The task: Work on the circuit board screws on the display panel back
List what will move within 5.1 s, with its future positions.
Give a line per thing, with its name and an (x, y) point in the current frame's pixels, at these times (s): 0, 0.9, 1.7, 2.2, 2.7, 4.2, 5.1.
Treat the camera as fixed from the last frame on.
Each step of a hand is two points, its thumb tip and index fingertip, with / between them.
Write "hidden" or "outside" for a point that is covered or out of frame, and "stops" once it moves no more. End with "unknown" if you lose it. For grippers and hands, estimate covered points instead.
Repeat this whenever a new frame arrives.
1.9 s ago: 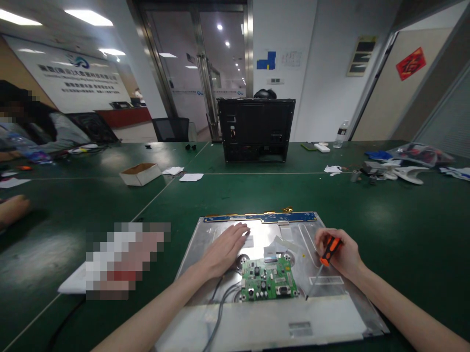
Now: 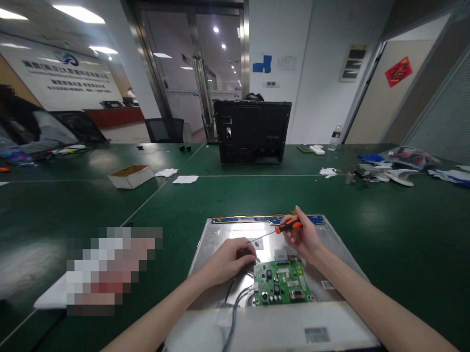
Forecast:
orange and black screwdriver: (279, 229) (280, 236) (280, 235) (280, 234) (279, 236) (274, 219) (265, 234)
right hand: (294, 206)/(284, 224) (292, 211)/(284, 232) (292, 211)/(283, 230) (291, 211)/(283, 230) (291, 211)/(283, 231) (274, 213)/(274, 216) (262, 239)/(269, 215)

